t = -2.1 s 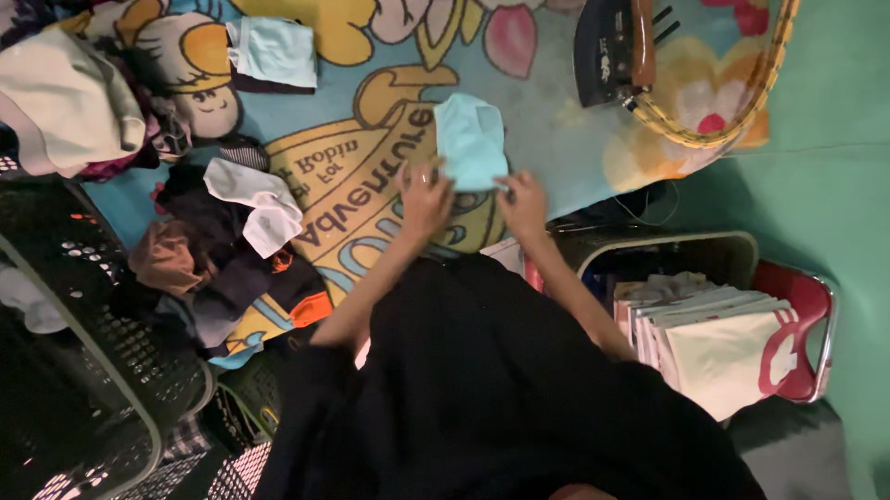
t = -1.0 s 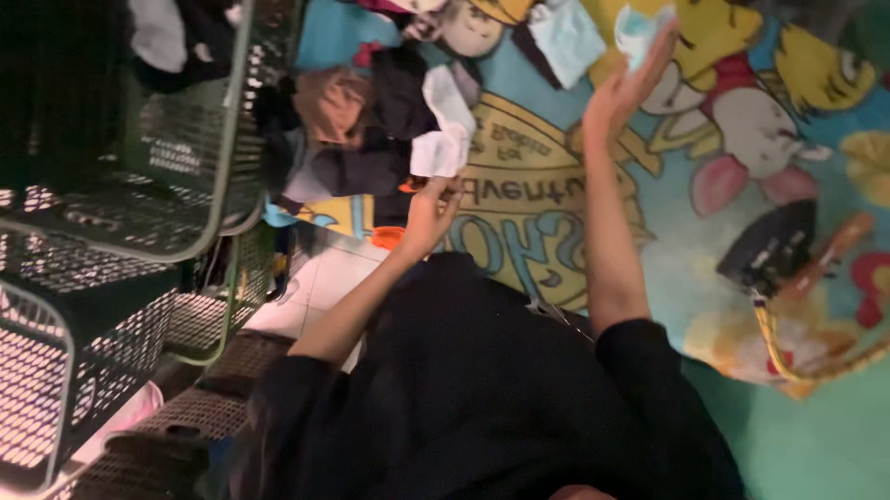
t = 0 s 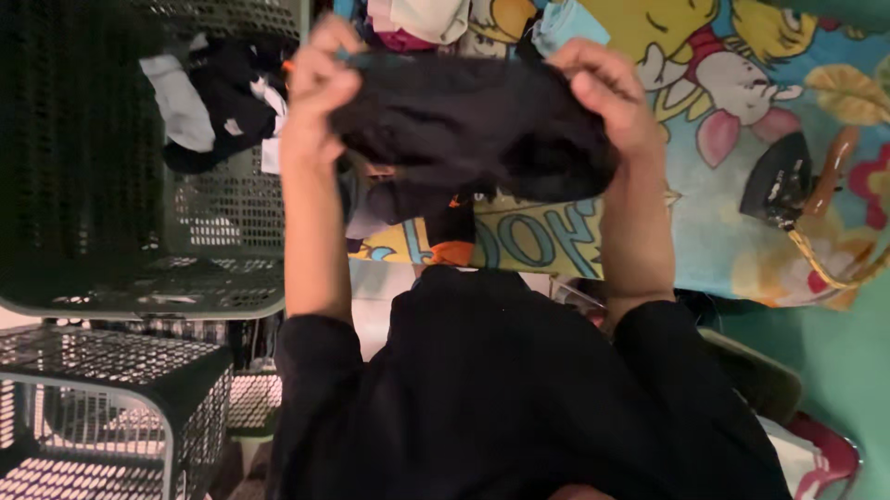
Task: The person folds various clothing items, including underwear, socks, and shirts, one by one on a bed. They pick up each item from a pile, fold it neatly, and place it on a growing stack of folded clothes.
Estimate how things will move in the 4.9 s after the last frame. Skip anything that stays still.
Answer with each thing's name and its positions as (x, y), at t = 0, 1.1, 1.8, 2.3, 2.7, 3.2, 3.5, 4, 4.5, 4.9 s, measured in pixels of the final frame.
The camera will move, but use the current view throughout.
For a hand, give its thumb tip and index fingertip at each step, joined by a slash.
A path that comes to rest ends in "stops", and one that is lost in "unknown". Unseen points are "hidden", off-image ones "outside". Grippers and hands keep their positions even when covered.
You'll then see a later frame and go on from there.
black underwear: (473, 125) (563, 63) (694, 122) (668, 187) (672, 160) (792, 125) (824, 128) (736, 176) (735, 173) (684, 20)
left hand: (367, 89)/(349, 84) (428, 40)/(424, 31) (577, 112)/(585, 100) (560, 201)/(566, 186) (607, 140)/(615, 108) (685, 129)/(703, 100) (674, 172)/(700, 154) (642, 179)/(645, 160) (616, 174)/(609, 163) (529, 209)/(525, 205)
right hand: (582, 97)/(566, 90) (700, 86)/(736, 78) (758, 151)/(766, 137) (709, 219)/(706, 211) (671, 180)/(675, 183) (725, 165)/(734, 160) (714, 197)/(734, 177) (664, 201)/(672, 193) (644, 189)/(655, 158) (607, 49)/(634, 15)

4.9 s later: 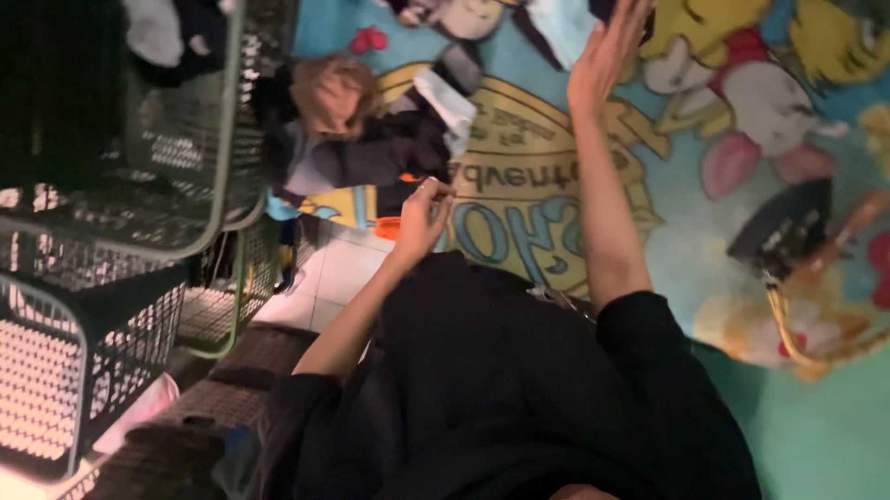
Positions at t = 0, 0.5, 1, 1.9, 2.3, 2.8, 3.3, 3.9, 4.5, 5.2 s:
black underwear: (612, 17) (516, 11) outside stops
brown underwear: (334, 94) (290, 94) (255, 81) outside outside (181, 128) (380, 131) (577, 134) (568, 156) (595, 132)
left hand: (451, 197)/(447, 192) (277, 92)/(259, 74) (260, 92)/(261, 78) outside outside (84, 43)/(132, 37) outside (498, 72)/(499, 63) (485, 126)/(491, 112) (611, 103)/(616, 79)
right hand: (586, 35)/outside (443, 39)/outside (218, 68)/(221, 52) outside (443, 9)/(472, 42) (270, 107)/(290, 113) (556, 80)/(577, 61) (714, 178)/(732, 160) (635, 209)/(643, 197) (617, 173)/(624, 170)

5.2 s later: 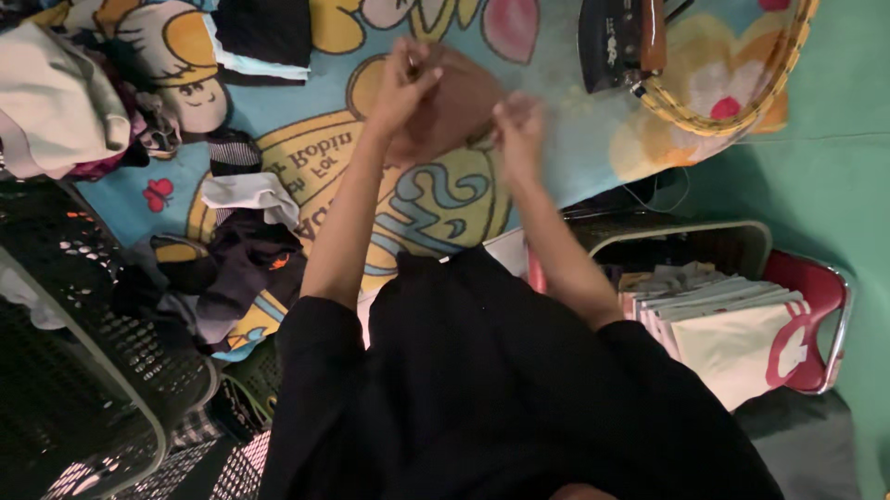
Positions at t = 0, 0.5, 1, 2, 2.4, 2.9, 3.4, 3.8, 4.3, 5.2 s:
brown underwear: (448, 104) (481, 112) (485, 119) (328, 43) (295, 54) stops
dark purple underwear: (246, 257) (246, 257) (246, 257) (246, 257) (274, 299) (185, 340) (210, 330) (171, 414) (66, 436) (204, 309)
left hand: (441, 68)/(427, 49) (456, 164)/(454, 150) (463, 101)/(448, 86) (316, 320)/(307, 316) (251, 303)/(232, 311) (211, 362)/(183, 340) (154, 375)/(140, 358) (140, 401)/(147, 387) outside (144, 285)/(136, 277)
right hand: (502, 107)/(506, 98) (506, 168)/(503, 149) (510, 100)/(515, 85) (300, 117)/(287, 63) (280, 288)/(274, 271) (160, 372)/(161, 349) (238, 290)/(233, 295) (116, 420)/(108, 411) (134, 438)/(129, 438) (157, 372)/(171, 352)

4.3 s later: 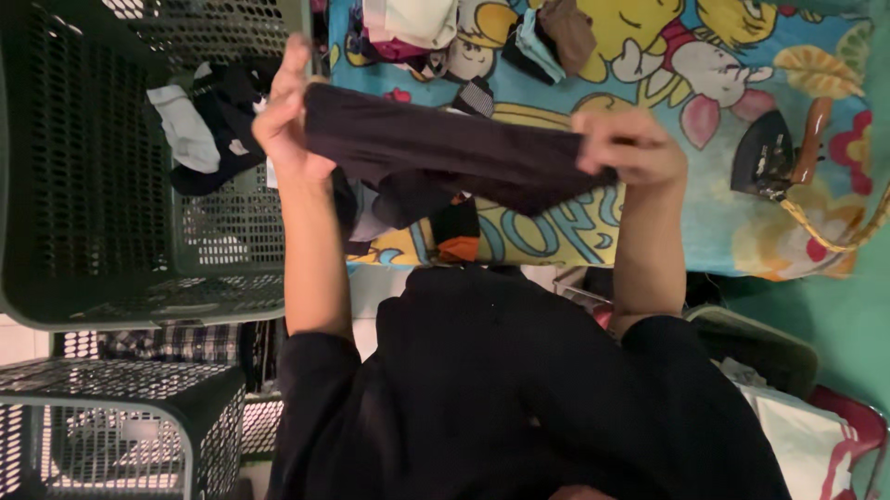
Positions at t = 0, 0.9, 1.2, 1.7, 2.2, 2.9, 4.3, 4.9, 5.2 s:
dark purple underwear: (459, 150) (534, 139) (521, 137) (718, 204) outside outside outside (789, 146) (770, 154)
left hand: (289, 109)/(298, 69) (447, 104)/(423, 97) (402, 68)/(401, 63) (640, 160)/(613, 154) (814, 17)/outside (737, 90)/(743, 82) (786, 92)/(813, 57) (688, 182)/(703, 174) (704, 143)/(703, 123)
right hand: (599, 164)/(583, 164) (615, 131)/(588, 133) (608, 184)/(619, 177) (759, 189)/(740, 180) outside outside (831, 128)/(839, 121) (713, 216)/(720, 209) (736, 166)/(750, 156)

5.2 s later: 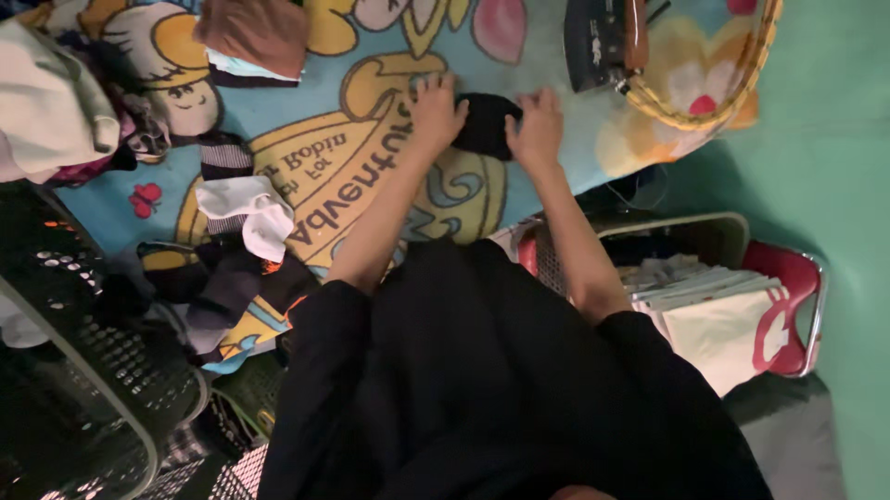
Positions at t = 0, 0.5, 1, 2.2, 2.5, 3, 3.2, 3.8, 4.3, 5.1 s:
dark purple underwear: (487, 125) (475, 57) (273, 74) (187, 204) (187, 204) (187, 204) (187, 204) (187, 204) hidden hidden
gray boxer briefs with black waistband: (202, 312) (202, 312) (202, 312) (205, 356) (166, 334) (177, 334) (194, 329) (169, 297) (319, 234) (418, 153)
left hand: (465, 102)/(453, 80) (406, 208)/(401, 205) (308, 317)/(304, 313) (193, 321)/(189, 320) (66, 386)/(27, 378) (172, 365)/(125, 333) (143, 375)/(106, 360) (31, 372)/(1, 364) (147, 236)/(135, 222) (262, 173)/(259, 168)
right hand: (504, 116)/(514, 98) (487, 42)/(491, 23) (297, 100)/(290, 38) (259, 334)/(258, 304) (165, 338)/(153, 319) (152, 407)/(117, 358) (181, 348)/(175, 337) (241, 241)/(225, 245) (412, 218)/(398, 207) (545, 171)/(581, 163)

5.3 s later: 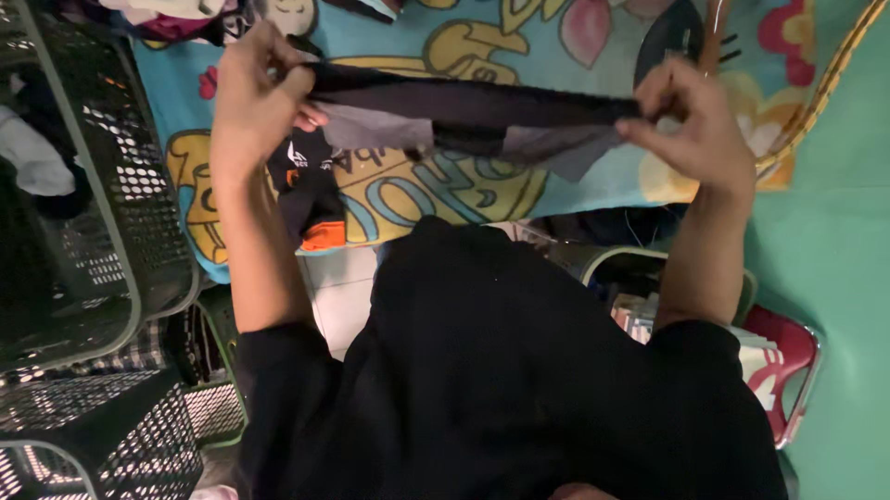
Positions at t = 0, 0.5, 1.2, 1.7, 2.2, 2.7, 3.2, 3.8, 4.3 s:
gray boxer briefs with black waistband: (470, 119) (462, 108) (455, 137) (455, 137) (453, 124) (478, 112) (490, 120) (500, 129) (500, 129)
black iron with brown handle: (684, 44) (684, 44) (684, 44) (684, 44) (684, 44) (684, 44) (684, 44) (647, 86) (480, 176)
left hand: (303, 82)/(297, 75) (359, 108)/(353, 104) (428, 188)/(436, 133) (419, 153)/(424, 119) (440, 130)/(446, 120) (447, 114)/(458, 125) (437, 114)/(454, 115) (441, 172)/(430, 170) (386, 131)/(385, 132)
right hand: (623, 130)/(651, 109) (563, 136)/(554, 123) (464, 193)/(477, 132) (497, 162)/(485, 129) (461, 167)/(472, 126) (491, 121)/(528, 91) (524, 107)/(526, 101) (690, 54)/(670, 69) (478, 174)/(492, 177)

